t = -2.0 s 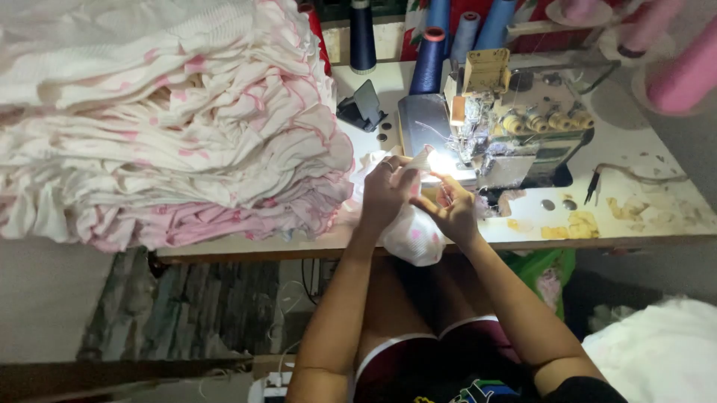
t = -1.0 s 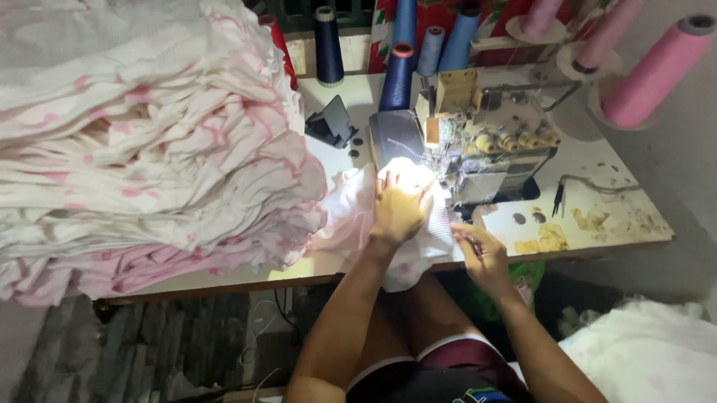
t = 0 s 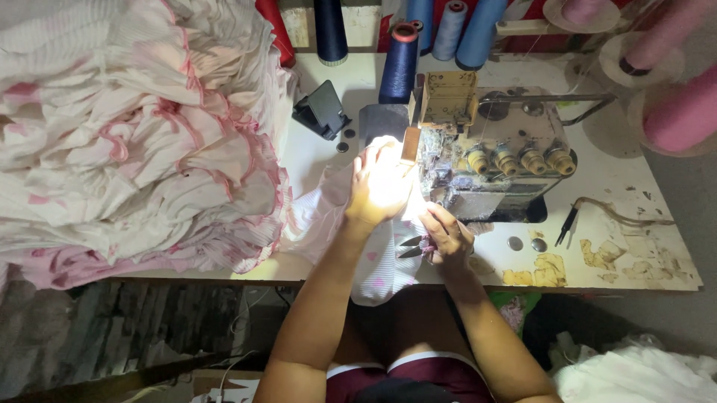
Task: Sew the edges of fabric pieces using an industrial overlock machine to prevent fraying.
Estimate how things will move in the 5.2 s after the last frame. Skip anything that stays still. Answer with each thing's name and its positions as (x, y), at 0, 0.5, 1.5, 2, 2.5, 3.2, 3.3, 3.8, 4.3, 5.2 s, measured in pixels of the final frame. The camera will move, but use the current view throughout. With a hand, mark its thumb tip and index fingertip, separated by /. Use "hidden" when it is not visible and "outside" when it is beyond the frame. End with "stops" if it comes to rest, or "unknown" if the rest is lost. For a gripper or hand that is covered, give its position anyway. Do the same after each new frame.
white garment with pink print: (381, 233) (381, 234) (389, 228) (387, 221) (384, 211) (377, 210) (376, 214) (380, 219) (365, 216) (352, 215)
metal thread snips: (416, 246) (419, 245) (419, 250) (420, 253) (418, 252) (414, 249) (414, 250) (439, 263) (372, 251) (351, 241)
left hand: (413, 172)/(392, 156) (415, 171)/(399, 159) (396, 159)/(390, 139) (392, 200)/(383, 184) (375, 162)/(377, 136) (361, 153)/(355, 153) (359, 164)/(353, 162) (357, 202)/(353, 196) (338, 225)/(337, 225) (326, 234)/(323, 245)
right hand: (422, 234)/(419, 213) (425, 232)/(422, 213) (425, 225)/(420, 215) (424, 229)/(418, 217) (422, 231)/(414, 217) (415, 244)/(414, 214) (415, 238)/(414, 213) (437, 237)/(437, 222) (368, 258)/(372, 245) (345, 249)/(365, 245)

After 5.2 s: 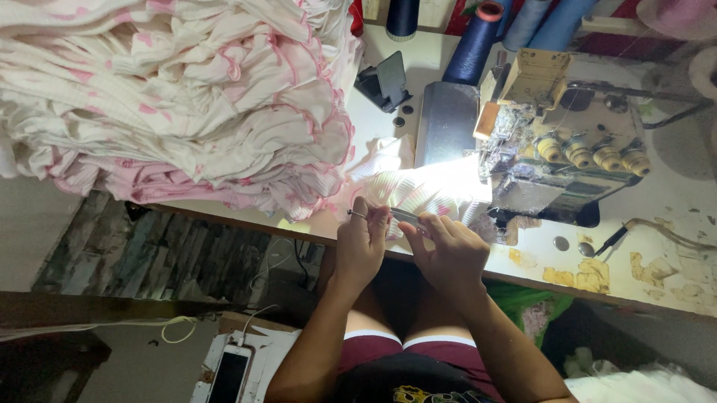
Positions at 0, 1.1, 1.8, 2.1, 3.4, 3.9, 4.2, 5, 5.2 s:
white garment with pink print: (414, 193) (414, 189) (437, 178) (433, 204) (419, 187) (426, 181) (427, 177) (434, 170) (435, 170)
metal thread snips: (408, 218) (486, 228) (484, 250) (484, 245) (486, 236) (491, 230) (491, 229) (492, 224) (491, 223)
left hand: (386, 206)/(380, 217) (350, 134)/(363, 134) (405, 214)/(403, 213) (376, 227)/(405, 158) (363, 195)/(344, 171) (367, 179)/(356, 181) (358, 180)/(352, 183) (367, 175)/(353, 160) (370, 178)/(354, 155)
right hand: (402, 225)/(420, 225) (475, 203)/(471, 200) (472, 228)/(470, 216) (482, 227)/(470, 213) (468, 227)/(478, 205) (477, 209)/(484, 201) (480, 209)/(484, 202) (481, 208)/(487, 198) (479, 207)/(489, 194)

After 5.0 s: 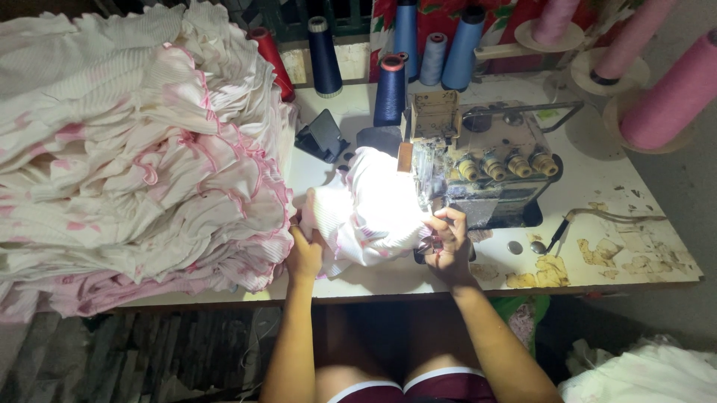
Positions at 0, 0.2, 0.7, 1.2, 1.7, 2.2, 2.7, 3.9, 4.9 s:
white garment with pink print: (372, 208) (372, 209) (370, 205) (354, 206) (343, 208) (335, 210) (332, 214) (325, 225) (267, 240)
metal thread snips: (434, 246) (432, 245) (429, 279) (425, 263) (423, 257) (435, 248) (413, 198) (326, 252) (285, 126)
left hand: (314, 227)/(298, 216) (318, 229)/(297, 211) (304, 205)/(291, 177) (418, 232)/(406, 220) (406, 216)/(398, 205) (389, 209)/(384, 179) (374, 201)/(368, 186) (273, 254)/(270, 261) (237, 210)/(230, 198)
right hand: (420, 233)/(422, 224) (418, 233)/(423, 219) (418, 252)/(418, 248) (414, 236)/(418, 237) (414, 233)/(416, 229) (417, 247)/(434, 248) (417, 212)/(427, 200) (313, 261)/(308, 260) (245, 145)/(255, 140)

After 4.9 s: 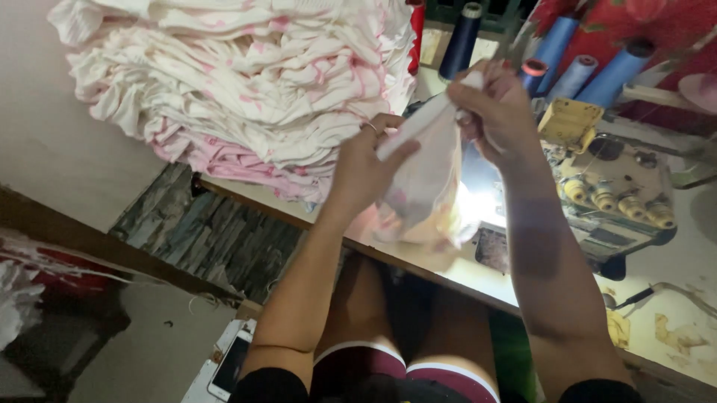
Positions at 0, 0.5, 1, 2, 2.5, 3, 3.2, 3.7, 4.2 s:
white garment with pink print: (423, 179) (427, 187) (468, 204) (470, 212) (474, 200) (479, 192) (484, 194) stops
metal thread snips: (496, 84) (496, 197) (527, 233) (549, 230) (554, 227) (556, 233) (582, 253) (555, 214) (545, 197)
left hand: (416, 142)/(407, 132) (416, 129)/(416, 119) (496, 190)/(486, 154) (509, 205)/(511, 186) (498, 185)/(504, 175) (512, 179)/(516, 154) (512, 185)/(516, 155) (521, 180)/(521, 171) (515, 184)/(505, 155)
right hand: (449, 89)/(460, 88) (475, 189)/(473, 184) (509, 224)/(510, 235) (516, 228)/(529, 227) (527, 228)/(534, 224) (529, 234)/(531, 225) (549, 247)/(557, 237) (541, 228)/(562, 219) (548, 223)/(561, 203)

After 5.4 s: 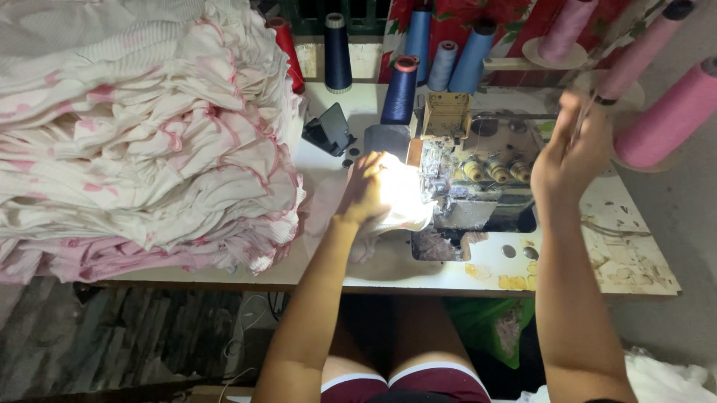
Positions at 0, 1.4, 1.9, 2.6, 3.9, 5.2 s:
white garment with pink print: (390, 204) (378, 220) (353, 217) (349, 217) (349, 214) (363, 219)
metal thread snips: (580, 121) (429, 269) (433, 280) (429, 278) (419, 280) (422, 265)
left hand: (388, 196)/(388, 169) (353, 220)/(357, 203) (405, 228)/(400, 218) (403, 229)/(384, 196) (403, 239)/(398, 222) (367, 249)/(355, 241)
right hand: (574, 108)/(562, 105) (419, 248)/(416, 245) (421, 262)/(419, 260) (416, 253)/(417, 252) (399, 262)/(403, 256) (421, 249)/(411, 241)

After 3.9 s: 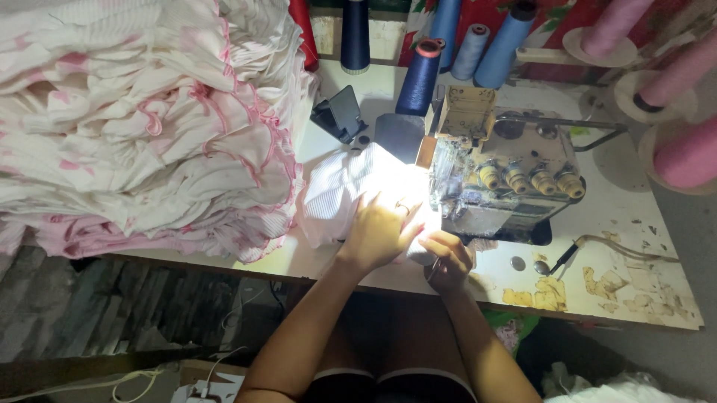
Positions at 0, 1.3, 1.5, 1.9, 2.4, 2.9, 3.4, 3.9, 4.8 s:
white garment with pink print: (367, 193) (382, 199) (379, 206) (381, 207) (389, 209) (390, 212) (387, 222) (384, 215) (383, 213)
metal thread snips: (434, 268) (438, 253) (437, 252) (439, 252) (442, 254) (447, 253) (447, 254) (449, 253) (455, 250)
left hand: (422, 224)/(418, 206) (382, 230)/(371, 222) (383, 243)/(369, 242) (406, 262)/(390, 265) (365, 251)/(384, 234) (395, 267)/(375, 263) (412, 284)/(405, 282) (434, 267)/(425, 264) (425, 259)/(436, 258)
right hand: (415, 248)/(420, 242) (439, 236)/(430, 227) (438, 236)/(430, 228) (441, 246)/(434, 227) (439, 250)/(437, 231) (438, 241)/(443, 226) (440, 242)/(437, 232) (439, 250)/(437, 232) (450, 236)/(455, 222)

